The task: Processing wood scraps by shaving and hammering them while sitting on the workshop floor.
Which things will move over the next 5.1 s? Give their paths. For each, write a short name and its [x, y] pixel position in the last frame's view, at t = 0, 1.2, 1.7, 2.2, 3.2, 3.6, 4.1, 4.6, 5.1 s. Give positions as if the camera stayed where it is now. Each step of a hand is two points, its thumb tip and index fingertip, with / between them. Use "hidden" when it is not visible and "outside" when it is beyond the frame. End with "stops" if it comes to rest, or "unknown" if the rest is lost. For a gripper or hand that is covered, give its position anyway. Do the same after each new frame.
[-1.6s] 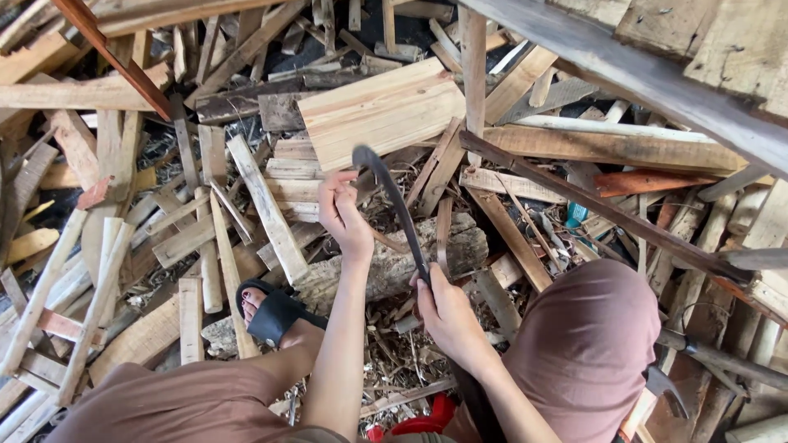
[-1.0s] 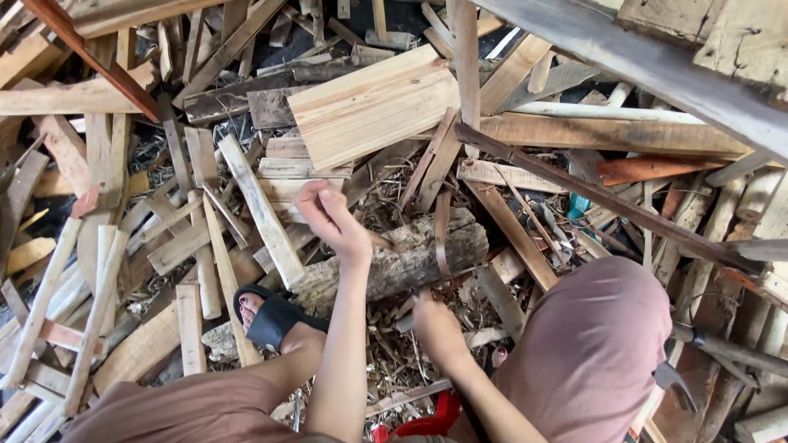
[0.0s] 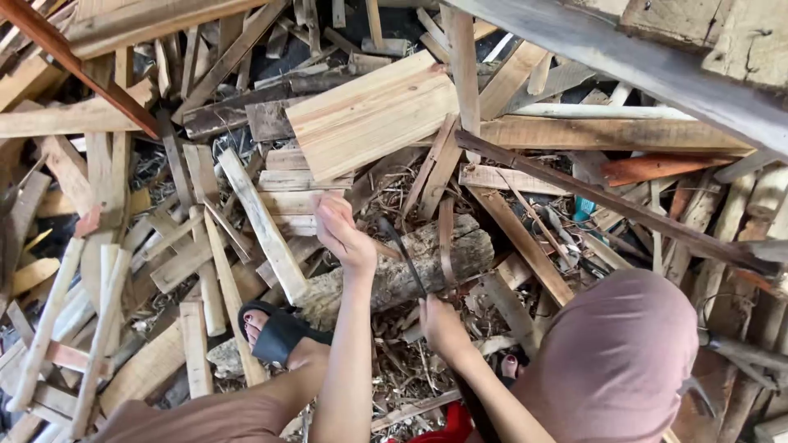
curved machete with long dark handle: [420, 288] [422, 264] [408, 289] [405, 290] [411, 292] [425, 283] [411, 295] [423, 269] [422, 288]
left hand: [320, 205]/[347, 226] [321, 200]/[346, 203] [334, 204]/[358, 221] [312, 202]/[336, 213] [327, 177]/[348, 195] [327, 190]/[349, 198] [320, 193]/[345, 202] [316, 197]/[340, 209] [322, 194]/[346, 208]
right hand: [418, 303]/[424, 310] [423, 294]/[427, 288] [414, 305]/[415, 313] [407, 305]/[415, 319] [412, 308]/[416, 320] [428, 301]/[429, 309] [417, 308]/[414, 326] [423, 295]/[429, 304] [418, 301]/[421, 323]

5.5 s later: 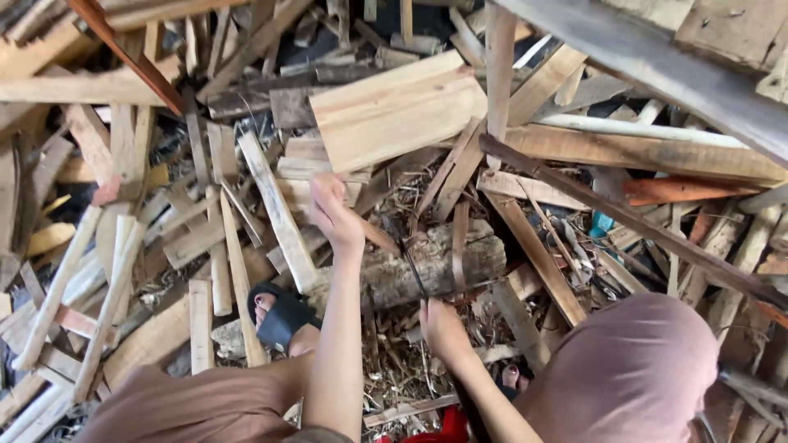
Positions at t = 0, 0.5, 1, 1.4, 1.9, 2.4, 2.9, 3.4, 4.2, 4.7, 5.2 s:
curved machete with long dark handle: [422, 293] [424, 291] [441, 283] [431, 284] [438, 290] [446, 262] [452, 262] [459, 260] [443, 287] [464, 278] [458, 293]
short flat wooden slat: [369, 230] [376, 228] [393, 231] [386, 229] [385, 230] [388, 230] [397, 226] [391, 225] [394, 229] [359, 241] [398, 322]
left hand: [315, 182]/[339, 202] [320, 173]/[348, 190] [346, 160]/[371, 174] [334, 161]/[362, 169] [333, 167]/[358, 184] [331, 169]/[357, 176] [349, 148]/[376, 166] [338, 151]/[368, 168] [342, 155]/[368, 171] [232, 192]/[270, 220] [271, 198]/[274, 230]
right hand: [422, 306]/[427, 319] [422, 304]/[428, 321] [433, 294]/[438, 303] [428, 294]/[430, 321] [438, 299]/[439, 304] [443, 286]/[451, 283] [452, 284]/[453, 293] [454, 280]/[458, 284] [445, 299]/[449, 311] [465, 287]/[475, 288] [495, 293]/[442, 317]

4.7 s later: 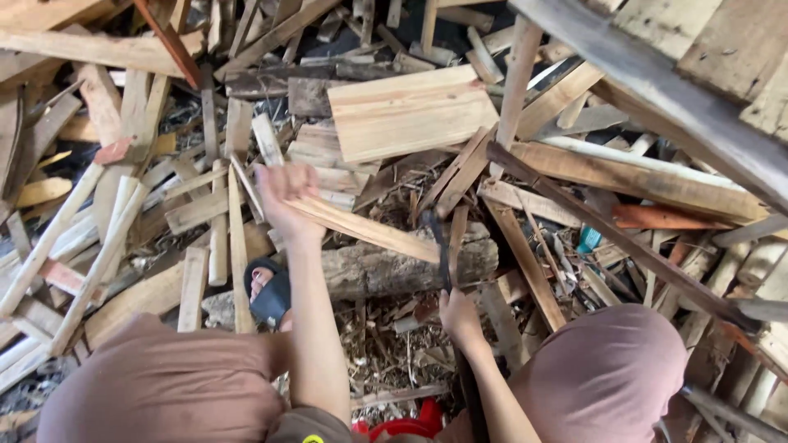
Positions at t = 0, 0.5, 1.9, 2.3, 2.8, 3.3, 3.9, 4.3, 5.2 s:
curved machete with long dark handle: [446, 283] [444, 286] [445, 283] [442, 287] [412, 294] [422, 300] [414, 290] [434, 285] [413, 299]
short flat wooden slat: [359, 228] [387, 304] [379, 251] [387, 244] [380, 238] [366, 231] [378, 243] [388, 236] [391, 239]
left hand: [252, 165]/[281, 196] [286, 176]/[285, 206] [351, 195]/[357, 187] [362, 192]/[373, 182] [347, 206]/[330, 197] [342, 207]/[320, 199] [351, 210]/[347, 214] [361, 203]/[339, 200] [360, 208]/[334, 198]
right hand: [446, 292]/[455, 295] [477, 287]/[426, 308] [441, 287]/[467, 277] [439, 298]/[434, 294] [415, 315]/[417, 313] [422, 317]/[425, 327] [417, 309]/[427, 306] [431, 301]/[432, 310] [413, 315]/[415, 329]

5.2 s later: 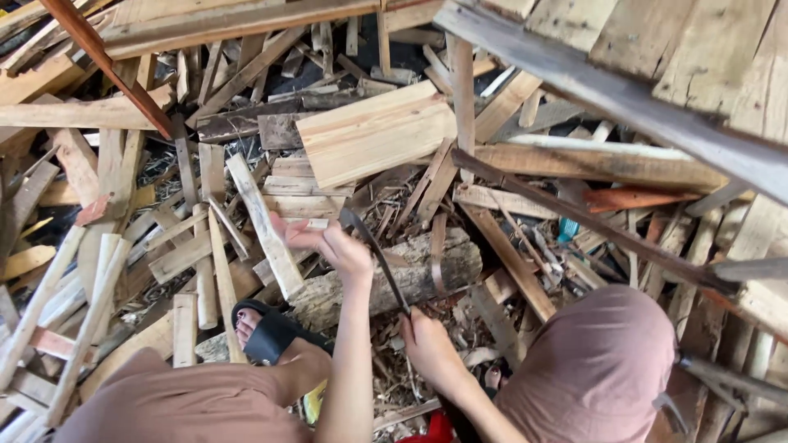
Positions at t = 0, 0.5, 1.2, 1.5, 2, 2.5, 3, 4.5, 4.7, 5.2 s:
curved machete with long dark handle: [403, 305] [395, 304] [419, 282] [414, 294] [428, 287] [348, 359] stops
short flat wooden slat: [369, 250] [367, 246] [368, 238] [365, 241] [367, 245] [325, 265] [378, 326] [472, 270] [469, 271] [460, 267]
left hand: [335, 223]/[308, 217] [321, 223]/[298, 213] [330, 211]/[276, 204] [325, 218]/[275, 207] [327, 205]/[289, 197] [290, 218]/[292, 209] [254, 248]/[249, 252] [483, 226]/[484, 234] [480, 227]/[483, 235] [471, 228]/[466, 245]
right hand: [403, 321]/[407, 335] [398, 321]/[404, 326] [417, 311]/[421, 313] [414, 309]/[416, 327] [423, 300]/[426, 319] [433, 304]/[460, 249] [452, 370]/[475, 298] [480, 273]/[489, 279] [481, 277]/[490, 283] [506, 276]/[511, 295]

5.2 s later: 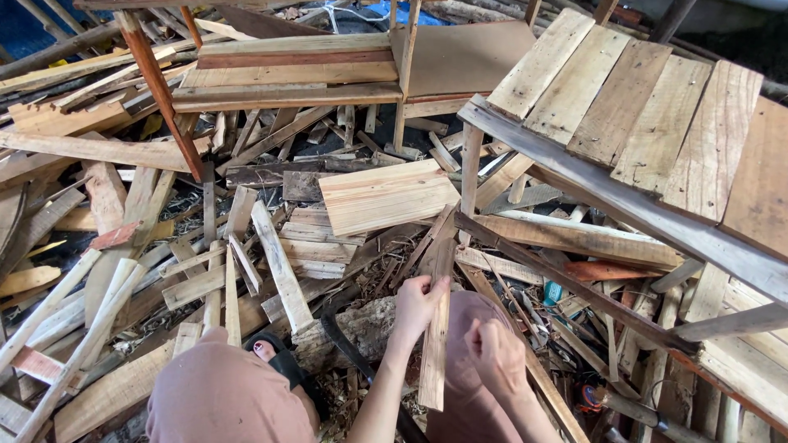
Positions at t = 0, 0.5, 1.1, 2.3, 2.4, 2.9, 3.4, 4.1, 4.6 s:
short flat wooden slat: [437, 314] [459, 284] [437, 336] [426, 329] stops
long narrow brown plank: [527, 354] [527, 354] [527, 354] [521, 355] [519, 360] [511, 356] [527, 349] stops
left hand: [448, 280]/[443, 295] [484, 239]/[500, 240] [451, 308]/[466, 302] [440, 295]/[457, 294] [439, 296]/[456, 295] [441, 296]/[457, 296] [441, 299]/[458, 297] [444, 294]/[459, 293] [444, 292]/[459, 292]
right hand: [476, 324]/[480, 341] [581, 283]/[589, 297] [561, 434]/[566, 423] [492, 378]/[508, 368] [492, 380]/[507, 372] [497, 392]/[506, 376] [517, 372]/[520, 350] [464, 442]/[478, 413] [533, 328]/[531, 320]

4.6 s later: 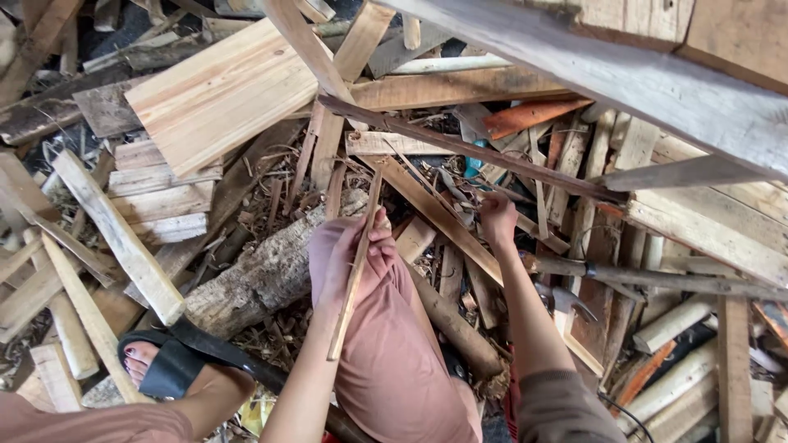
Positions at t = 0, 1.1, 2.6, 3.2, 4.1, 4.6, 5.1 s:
short flat wooden slat: [355, 265] [354, 266] [351, 254] [353, 256] [384, 263] [352, 277] [48, 328]
claw hammer with black and orange grip: [560, 330] [560, 330] [644, 377] [701, 430] [701, 430] hidden hidden
red electric drill: [515, 396] [515, 396] [515, 396] [542, 394] [545, 429] stops
worn gray sandpaper sheet: hidden [526, 285] [753, 369] [753, 369] hidden hidden hidden
left hand: [366, 218]/[386, 210] [365, 220]/[384, 210] [360, 211]/[381, 206] [360, 215]/[381, 206] [381, 219]/[405, 210] [334, 226]/[363, 198] outside/[40, 263]
right hand: [488, 205]/[483, 196] [529, 298]/[542, 302] outside/[650, 419] [509, 414]/[559, 376] [509, 407]/[512, 404] unknown

